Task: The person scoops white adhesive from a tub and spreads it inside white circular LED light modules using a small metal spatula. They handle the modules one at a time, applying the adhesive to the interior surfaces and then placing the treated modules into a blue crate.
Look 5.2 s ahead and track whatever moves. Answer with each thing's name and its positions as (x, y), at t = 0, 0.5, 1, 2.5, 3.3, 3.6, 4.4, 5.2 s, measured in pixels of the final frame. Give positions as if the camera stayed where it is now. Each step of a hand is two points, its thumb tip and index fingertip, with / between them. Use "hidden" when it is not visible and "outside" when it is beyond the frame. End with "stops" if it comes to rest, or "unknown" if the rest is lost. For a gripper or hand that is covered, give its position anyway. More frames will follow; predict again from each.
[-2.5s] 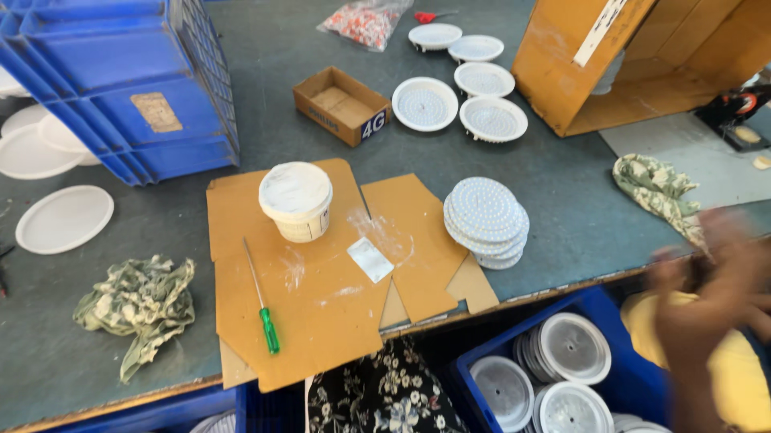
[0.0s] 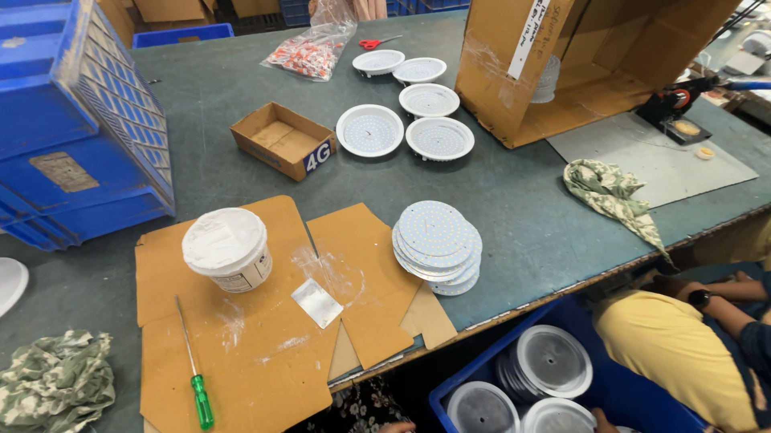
white round LED housing: (558, 419) (597, 409) (359, 384) (235, 402) (256, 341) (272, 330) (284, 334) (289, 328)
small metal spatula: (317, 303) (317, 303) (317, 303) (328, 292) (326, 290) (332, 283) (337, 275) (247, 200)
right hand: (593, 421)/(602, 416) (644, 382)/(644, 369) (385, 328)/(374, 316) (333, 311)/(349, 287) (330, 309)/(352, 285) (336, 302)/(354, 278) (337, 294)/(349, 278) (270, 199)/(255, 190)

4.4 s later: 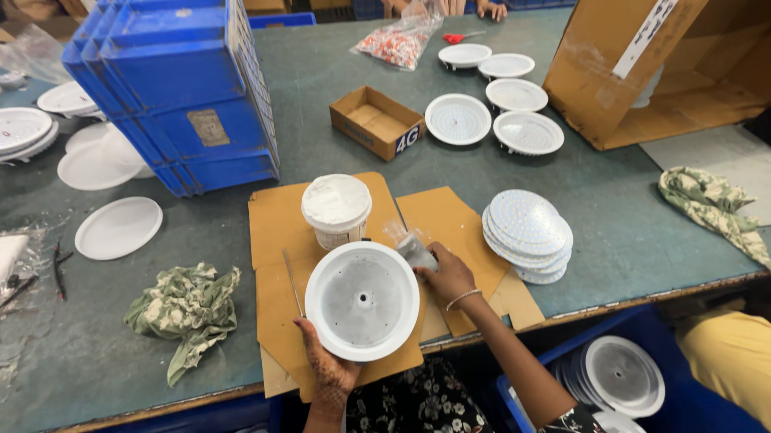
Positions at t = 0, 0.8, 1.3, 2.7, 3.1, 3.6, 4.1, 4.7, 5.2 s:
white round LED housing: (363, 301) (368, 296) (368, 294) (360, 294) (361, 294) (363, 298) (366, 299) (384, 298) (384, 298)
small metal spatula: (416, 253) (352, 169) (315, 186) (346, 199) (343, 201) (344, 206) (332, 196) (321, 193) (322, 191)
left hand: (298, 321)/(333, 297) (304, 305)/(344, 284) (304, 304)/(345, 282) (297, 304)/(337, 281) (300, 304)/(339, 283) (302, 306)/(341, 285) (310, 306)/(343, 288) (349, 354)/(347, 340) (361, 394)/(345, 367)
right hand: (415, 271)/(427, 257) (375, 171)/(363, 160) (327, 182)/(317, 179) (354, 196)/(349, 201) (350, 199)/(345, 200) (350, 209)/(346, 208) (338, 206)/(330, 189) (327, 205)/(315, 180) (332, 201)/(318, 175)

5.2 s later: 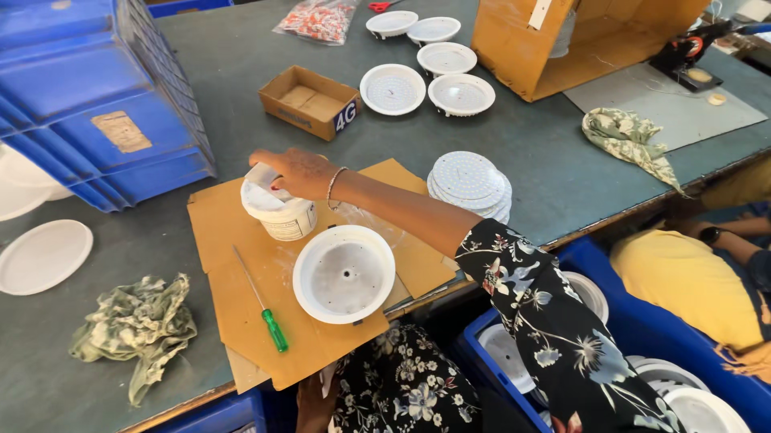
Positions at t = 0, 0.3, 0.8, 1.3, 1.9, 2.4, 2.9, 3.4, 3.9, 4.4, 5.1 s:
white round LED housing: (345, 274) (345, 274) (345, 274) (345, 274) (345, 274) (345, 274) (345, 274) (345, 274) (347, 270) (354, 269) (361, 271)
small metal spatula: (265, 179) (266, 180) (265, 173) (276, 169) (266, 166) (253, 164) (250, 180) (318, 163) (357, 251) (359, 257) (389, 242)
left hand: (342, 369)/(323, 348) (341, 392)/(333, 380) (344, 382)/(334, 360) (345, 375)/(331, 352) (350, 375)/(343, 372) (351, 376)/(345, 368) (350, 373)/(343, 359) (385, 408)/(390, 397) (310, 267)/(304, 278) (313, 257)/(314, 278) (334, 258)/(336, 247)
right hand: (277, 188)/(257, 163) (274, 188)/(257, 166) (275, 183)/(260, 158) (280, 179)/(275, 155) (266, 177)/(267, 150) (250, 168)/(241, 141) (251, 188)/(230, 167) (322, 163)/(320, 150) (369, 254)/(349, 238) (383, 287)/(361, 269) (389, 235)/(399, 243)

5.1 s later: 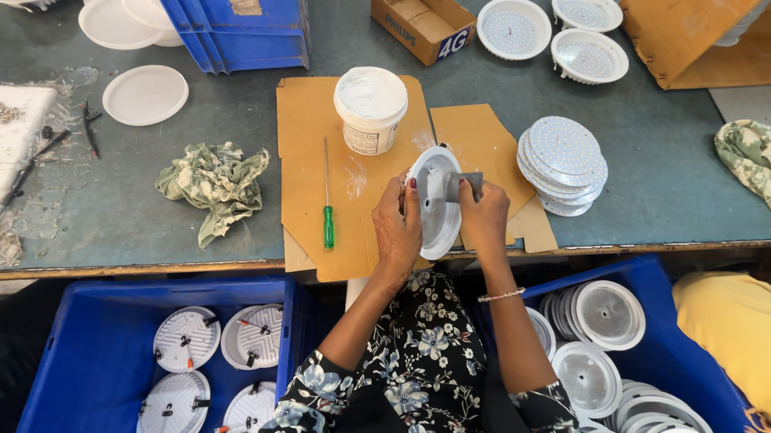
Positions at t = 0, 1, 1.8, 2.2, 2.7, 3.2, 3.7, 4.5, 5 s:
small metal spatula: (459, 188) (434, 207) (436, 234) (449, 189) (438, 222) (420, 238) (432, 189) (439, 216) (418, 239)
left hand: (411, 182)/(414, 172) (406, 158)/(397, 178) (414, 169)/(412, 184) (407, 178)/(411, 185) (404, 178)/(407, 190) (401, 176)/(402, 194) (402, 178)/(404, 190) (403, 191)/(406, 181) (403, 184)/(403, 199)
right hand: (462, 180)/(468, 193) (438, 240)/(414, 227) (441, 243)/(438, 223) (447, 199)/(445, 181) (446, 227)/(433, 211) (438, 244)/(425, 228) (443, 209)/(440, 185) (445, 224)/(438, 201) (424, 250)/(413, 224)

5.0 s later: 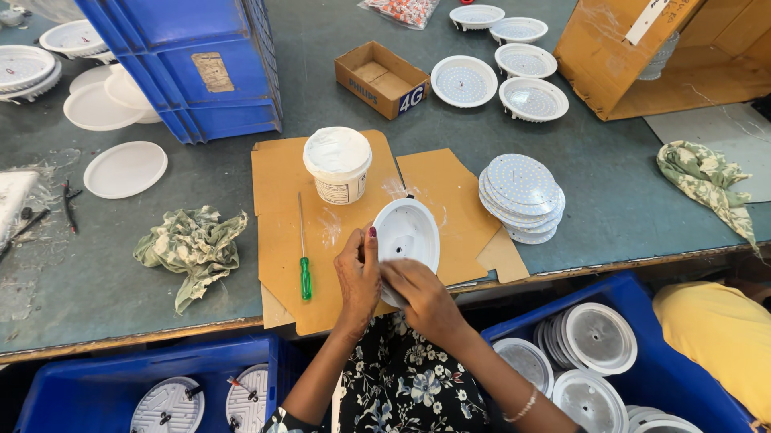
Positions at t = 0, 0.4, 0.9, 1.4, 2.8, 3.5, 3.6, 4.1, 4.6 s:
small metal spatula: (392, 280) (429, 232) (418, 265) (408, 286) (401, 242) (466, 195) (463, 190) hidden hidden
flat round LED board: (522, 182) (522, 182) (522, 182) (522, 182) (522, 182) (522, 182) (522, 182) (514, 196) (514, 194)
left hand: (372, 228)/(375, 243) (376, 230)/(382, 228) (374, 237)/(377, 228) (371, 248)/(373, 233) (350, 230)/(352, 252) (431, 209)/(409, 177) (474, 186)/(459, 150) (538, 222)/(531, 158) (534, 218)/(536, 159)
right hand: (398, 291)/(384, 266) (435, 246)/(429, 226) (426, 273)/(420, 260) (414, 298)/(412, 282) (414, 255)/(406, 231) (473, 212)/(469, 194) (470, 217)/(468, 196) (467, 221)/(466, 209) (467, 214)/(461, 205)

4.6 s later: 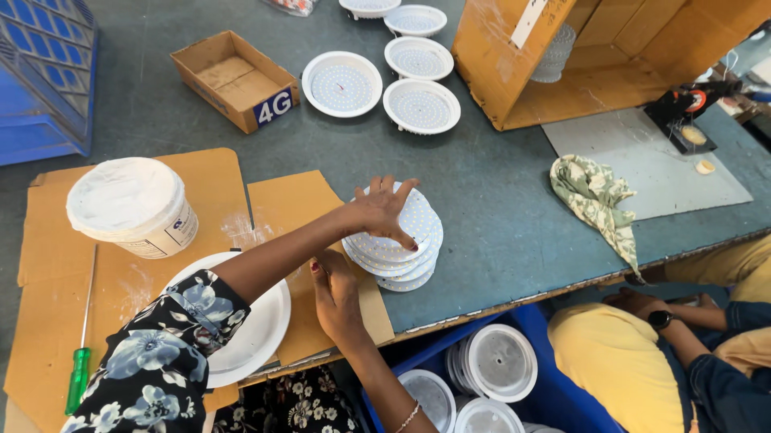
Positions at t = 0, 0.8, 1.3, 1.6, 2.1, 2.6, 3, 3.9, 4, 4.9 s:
small metal spatula: hidden (179, 186) (150, 188) (125, 184) (132, 173) (129, 285) (91, 343) (179, 362) (214, 340) (136, 362)
flat round LED board: (393, 223) (75, 342) (86, 318) (85, 319) (92, 317) (149, 302) (144, 312) (166, 353) (160, 355) (177, 347)
left hand: (409, 254)/(415, 181) outside/(74, 293) outside/(84, 271) outside/(89, 271) outside/(95, 274) (59, 315)/(148, 265) (49, 333)/(149, 280) (87, 370)/(167, 315) (80, 384)/(162, 311) (122, 360)/(177, 302)
right hand: (315, 264)/(312, 250) (196, 194)/(189, 181) (152, 196)/(153, 177) (120, 195)/(126, 175) (126, 180)/(135, 157) (148, 299)/(128, 265) (133, 379)/(83, 349) (176, 373)/(165, 351) (204, 345)/(212, 325) (139, 382)/(139, 352)

